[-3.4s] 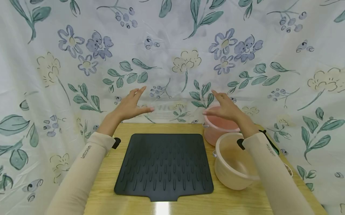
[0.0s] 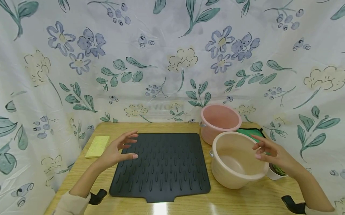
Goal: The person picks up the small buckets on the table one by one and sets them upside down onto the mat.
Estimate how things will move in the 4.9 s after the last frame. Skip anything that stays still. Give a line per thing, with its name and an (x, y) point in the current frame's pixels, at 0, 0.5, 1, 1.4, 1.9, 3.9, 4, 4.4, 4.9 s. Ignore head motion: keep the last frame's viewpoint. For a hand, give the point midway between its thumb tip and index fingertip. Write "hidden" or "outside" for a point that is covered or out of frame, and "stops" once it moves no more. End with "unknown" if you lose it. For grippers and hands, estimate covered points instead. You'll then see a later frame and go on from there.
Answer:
beige plastic bucket: (238, 161) (238, 161) (238, 161) (238, 161) (238, 161) hidden hidden (218, 153) (210, 153)
left hand: (133, 143) (131, 145) (129, 147) (128, 148) (128, 150) (135, 153) (136, 153) (139, 153) (145, 154)
right hand: (251, 144) (259, 144) (265, 145) (265, 146) (258, 146) unknown

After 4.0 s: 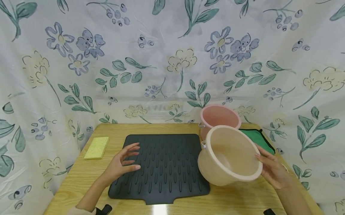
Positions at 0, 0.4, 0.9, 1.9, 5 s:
beige plastic bucket: hidden (217, 154) (209, 154) (194, 158) hidden
left hand: (135, 154) (138, 154) (144, 155) (154, 155) unknown

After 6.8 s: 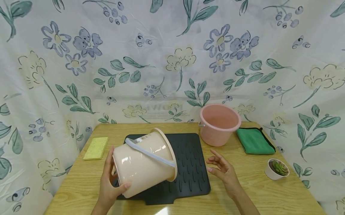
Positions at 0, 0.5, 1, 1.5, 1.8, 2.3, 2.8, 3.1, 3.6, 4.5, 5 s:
beige plastic bucket: (144, 164) (140, 164) (133, 163) (126, 162) (122, 162) (121, 161) (123, 160) (125, 159) (130, 158) (133, 156) (134, 156)
left hand: (117, 163) (116, 166) (115, 166) (114, 166) (111, 164) (113, 159) (118, 151) (120, 148) (128, 140) (136, 137) (137, 136)
right hand: (206, 159) (208, 159) (209, 159) (209, 158) (210, 159) (212, 158) (216, 157) (217, 157) (217, 158) (220, 156) (220, 151)

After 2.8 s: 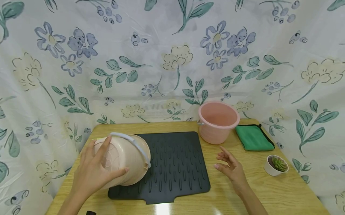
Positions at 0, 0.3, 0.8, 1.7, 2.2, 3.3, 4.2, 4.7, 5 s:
beige plastic bucket: (121, 160) (123, 159) (129, 158) (132, 157) (132, 156) (129, 156) stops
left hand: (115, 152) (118, 148) (126, 140) (134, 137) (135, 136) (130, 147) (140, 166) (138, 170) (138, 172)
right hand: (215, 155) (215, 155) (216, 156) (218, 154) (219, 149) (222, 140) (231, 130) (235, 124) (238, 120)

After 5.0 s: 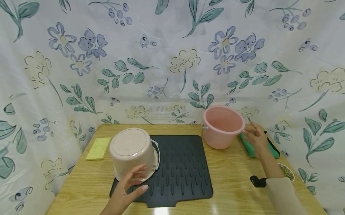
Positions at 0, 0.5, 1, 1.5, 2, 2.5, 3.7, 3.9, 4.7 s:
pink plastic bucket: (223, 127) (223, 127) (223, 127) (222, 128) (222, 128) (224, 127) (217, 134) (216, 136) (203, 146)
left hand: (142, 174) (140, 177) (140, 180) (139, 183) (139, 183) (141, 181) (150, 170) (151, 167) (155, 159)
right hand: (244, 125) (245, 122) (244, 120) (239, 120) (239, 123) (241, 123) (240, 137) (239, 140) (230, 149)

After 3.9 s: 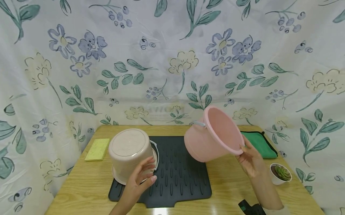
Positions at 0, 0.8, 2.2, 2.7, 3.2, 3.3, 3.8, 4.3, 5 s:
pink plastic bucket: (213, 136) (201, 145) (185, 161) (182, 162) (181, 165) (181, 165) (183, 162) (183, 159) (180, 156)
left hand: (150, 167) (154, 159) unknown
right hand: (236, 139) (227, 149) (213, 159) (209, 160) (207, 162) (207, 162) (215, 154) (228, 147) (230, 146)

